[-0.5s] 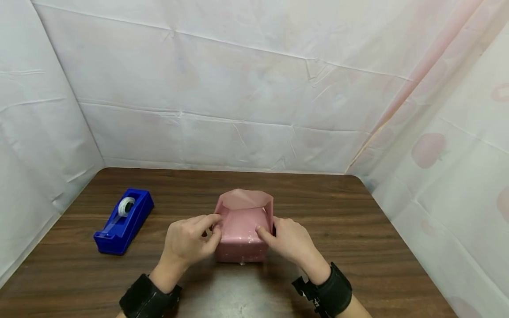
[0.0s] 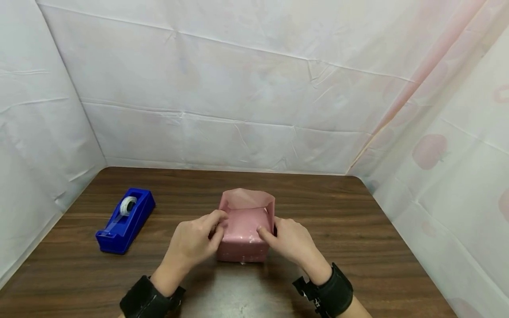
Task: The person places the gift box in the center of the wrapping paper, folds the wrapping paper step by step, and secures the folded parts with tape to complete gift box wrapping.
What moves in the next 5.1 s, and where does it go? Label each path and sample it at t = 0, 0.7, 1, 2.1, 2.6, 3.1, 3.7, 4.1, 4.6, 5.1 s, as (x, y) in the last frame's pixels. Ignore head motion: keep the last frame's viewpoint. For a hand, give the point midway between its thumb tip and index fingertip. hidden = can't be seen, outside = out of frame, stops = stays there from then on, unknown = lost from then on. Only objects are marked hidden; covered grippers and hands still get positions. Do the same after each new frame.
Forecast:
left hand: (221, 223) (222, 214) (223, 212) (221, 204) (221, 201) (219, 212) stops
right hand: (265, 235) (265, 235) (266, 235) (264, 237) (263, 237) (260, 217) (260, 216) (256, 219) (249, 229) (245, 236)

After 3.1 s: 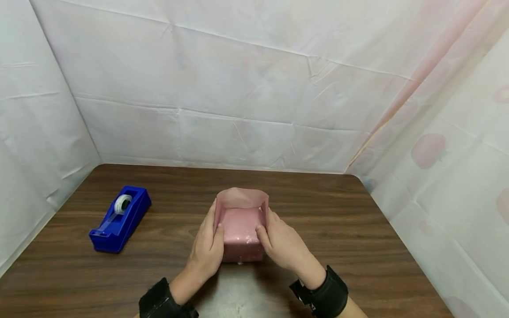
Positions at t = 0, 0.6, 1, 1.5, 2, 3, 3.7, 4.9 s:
right hand: (259, 217) (259, 215) (254, 219) (247, 229) (243, 236) (233, 242) (258, 229) (258, 219)

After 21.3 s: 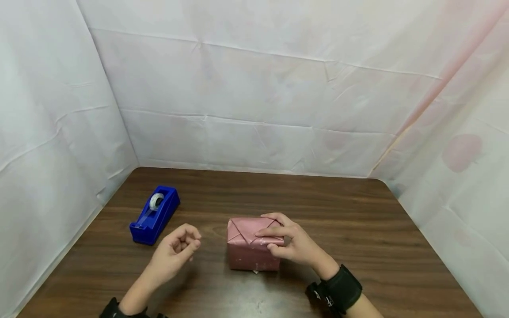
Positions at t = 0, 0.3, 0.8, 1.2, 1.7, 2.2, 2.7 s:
piece of clear tape: (200, 239) (227, 237) (247, 242) stops
left hand: (196, 243) (225, 240) (245, 247) (243, 246) (248, 251) stops

